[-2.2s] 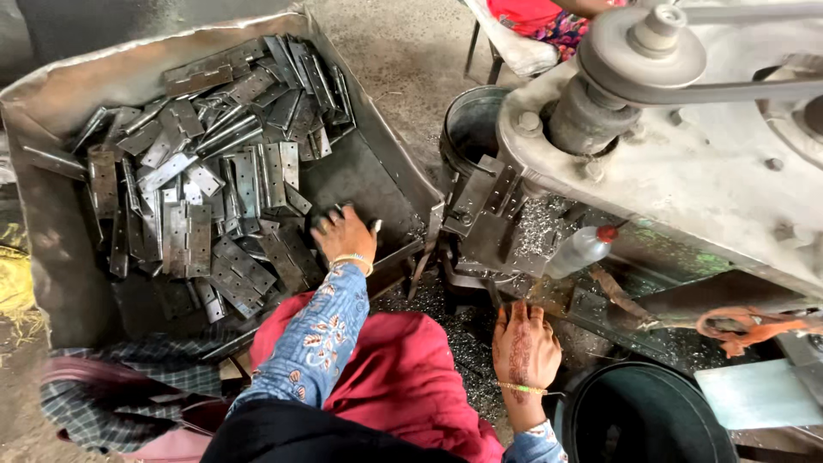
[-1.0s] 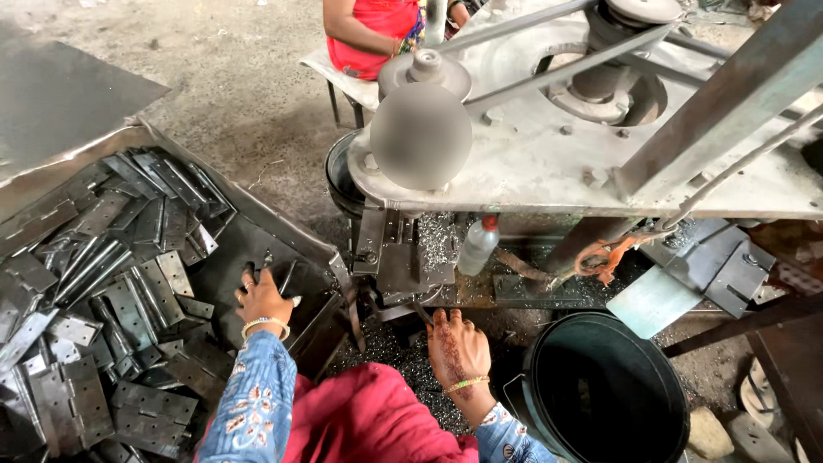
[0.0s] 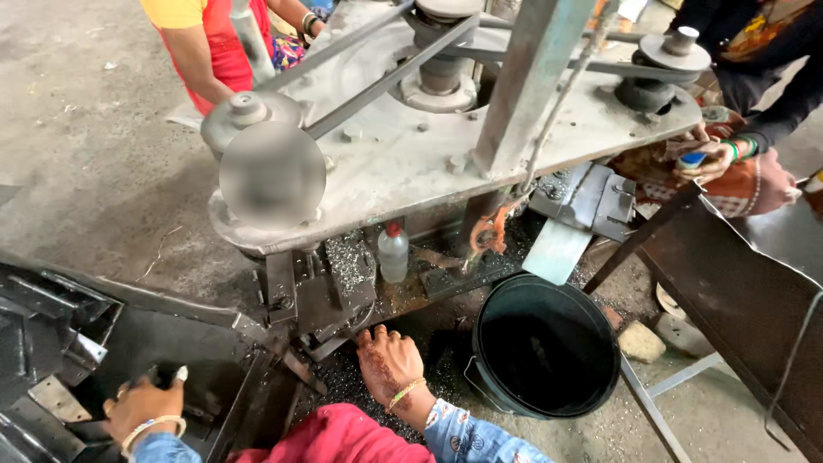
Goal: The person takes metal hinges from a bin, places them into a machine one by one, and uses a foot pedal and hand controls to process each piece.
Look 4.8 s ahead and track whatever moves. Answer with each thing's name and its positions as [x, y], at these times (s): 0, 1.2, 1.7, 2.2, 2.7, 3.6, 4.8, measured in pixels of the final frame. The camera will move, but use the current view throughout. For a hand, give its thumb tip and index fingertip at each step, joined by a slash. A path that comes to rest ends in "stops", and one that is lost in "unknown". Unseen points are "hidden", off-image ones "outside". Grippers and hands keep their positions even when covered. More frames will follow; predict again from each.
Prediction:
bent metal lever handle: [352, 334] [364, 338] [356, 337] [363, 336] [384, 356] [375, 358] [372, 373]
steel hinge: [157, 381] [229, 435] [307, 307] [300, 297] [296, 294] [291, 288] [275, 277]
left hand: [181, 373]/[144, 382] [189, 445]/[190, 425] [321, 317]/[308, 308] [330, 319]/[322, 311] [316, 309]/[317, 306] [314, 307]/[311, 290] [304, 298]/[299, 284]
right hand: [363, 353]/[371, 340] [366, 368]/[376, 348] [362, 369]/[371, 348] [380, 363]/[384, 343] [404, 385]/[407, 365] [394, 382]/[401, 359] [387, 399]/[396, 378]

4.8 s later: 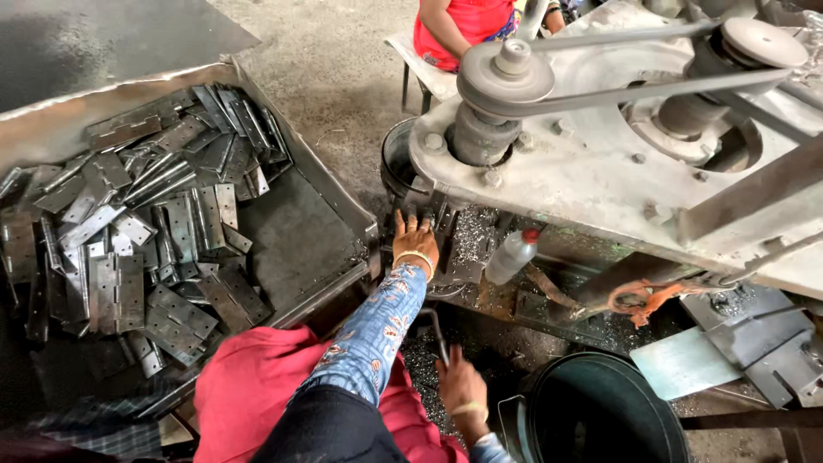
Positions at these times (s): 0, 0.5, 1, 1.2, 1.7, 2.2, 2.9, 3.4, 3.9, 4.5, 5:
bent metal lever handle: [438, 336] [452, 324] [455, 318] [457, 316] [460, 309] [454, 317] [447, 343] [448, 341] [452, 345] [445, 332] [451, 341]
steel hinge: [417, 210] [422, 231] [442, 217] [459, 226] [427, 241] [424, 234] [421, 223] [430, 221] [432, 226] [424, 208] [427, 210]
left hand: [429, 240]/[429, 226] [444, 278]/[431, 261] [455, 257]/[450, 239] [465, 259]/[461, 258] [441, 274]/[431, 259] [437, 259]/[434, 243] [436, 251]/[431, 237] [440, 244]/[438, 227] [440, 254]/[440, 239] [438, 241]/[436, 229] [443, 237]/[443, 216]
right hand: [440, 365]/[455, 354] [456, 342]/[470, 331] [471, 325]/[480, 322] [470, 326]/[478, 321] [464, 321]/[474, 322] [462, 342]/[472, 335] [455, 377]/[464, 354] [451, 362]/[468, 361] [451, 373]/[463, 356] [447, 361]/[461, 349] [450, 367]/[460, 360]

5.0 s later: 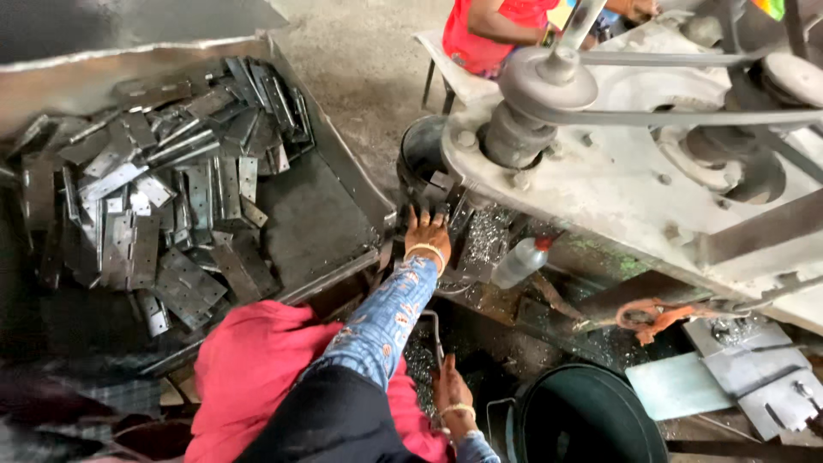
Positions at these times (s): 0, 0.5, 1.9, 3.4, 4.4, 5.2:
bent metal lever handle: [437, 341] [450, 306] [441, 305] [437, 323] [435, 326] [446, 326]
dark steel hinge: hidden hidden [283, 241] [419, 226] [429, 209] [415, 248]
left hand: [443, 237]/[445, 217] [330, 253]/[316, 228] [308, 251]/[290, 242] [424, 253]/[427, 241] [431, 244]/[435, 231] [419, 304]/[425, 285]
right hand: [433, 366]/[444, 360] [461, 307]/[470, 308] [455, 312]/[460, 310] [439, 361]/[452, 355] [436, 361]/[450, 349] [446, 347]/[459, 341]

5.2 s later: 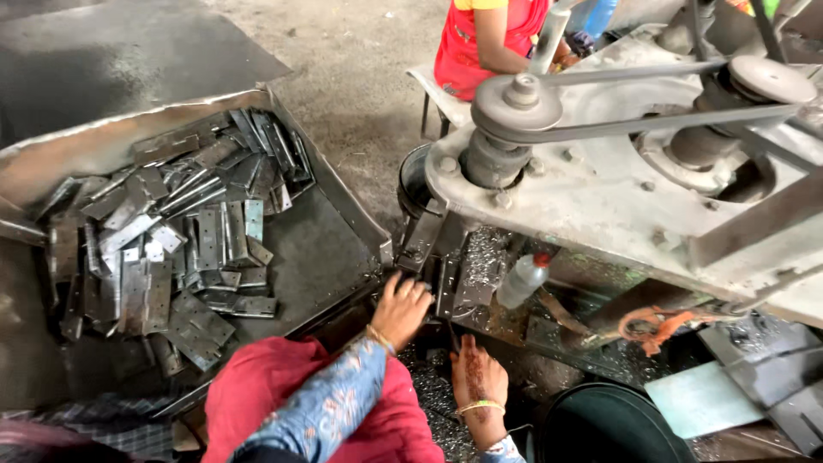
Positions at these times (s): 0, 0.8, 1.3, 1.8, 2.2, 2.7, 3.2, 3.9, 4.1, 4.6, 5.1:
bent metal lever handle: [453, 336] [452, 319] [452, 360] [446, 359] [442, 347] [439, 359] [452, 319] [460, 319] [452, 316] [443, 313] [446, 327]
dark steel hinge: [414, 261] [415, 258] [422, 246] [418, 243] [423, 225] [423, 221] [414, 230] stops
steel hinge: hidden hidden hidden hidden hidden hidden hidden [221, 241] [250, 247] [269, 268] [416, 268]
open steel hinge: hidden hidden hidden hidden hidden hidden hidden [248, 224] [273, 239] [295, 259] [297, 252]
left hand: [425, 316]/[428, 297] [432, 296]/[426, 279] [429, 274]/[432, 258] [427, 273]/[427, 259] [436, 258]/[437, 246] [436, 253]/[436, 234] [370, 287]/[369, 281] [245, 255]/[241, 244] [270, 261]/[268, 252] [283, 269]/[276, 266] [426, 293]/[428, 285]
right hand: [455, 357]/[467, 349] [457, 345]/[467, 335] [459, 379]/[452, 399] [441, 387]/[461, 359] [442, 382]/[458, 367] [440, 393]/[452, 383] [462, 334]/[478, 319] [481, 314]/[482, 301] [471, 319]/[470, 309] [455, 314]/[465, 313] [448, 337]/[462, 326]

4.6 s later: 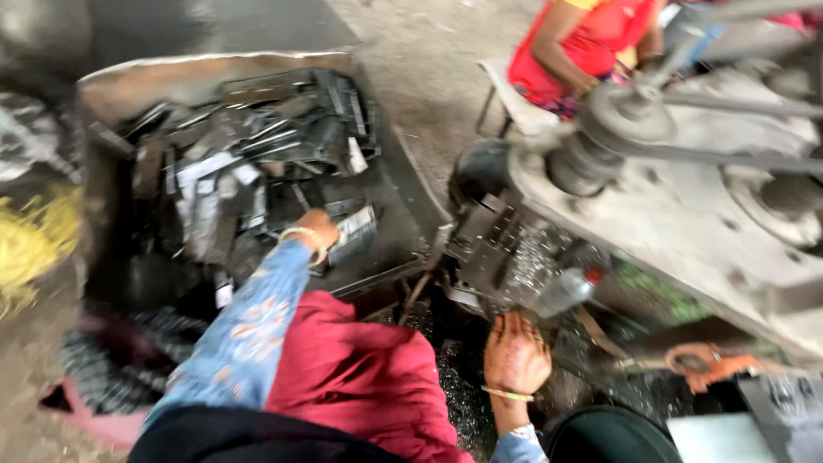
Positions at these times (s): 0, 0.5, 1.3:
bent metal lever handle: [490, 313] [488, 326] [473, 341]
steel hinge: [321, 231] [464, 263] [465, 236]
left hand: [334, 236]/[327, 231] [469, 289]/[472, 281] [467, 269]/[470, 256]
right hand: [503, 316]/[512, 317] [489, 337]/[504, 329] [472, 380]/[485, 372]

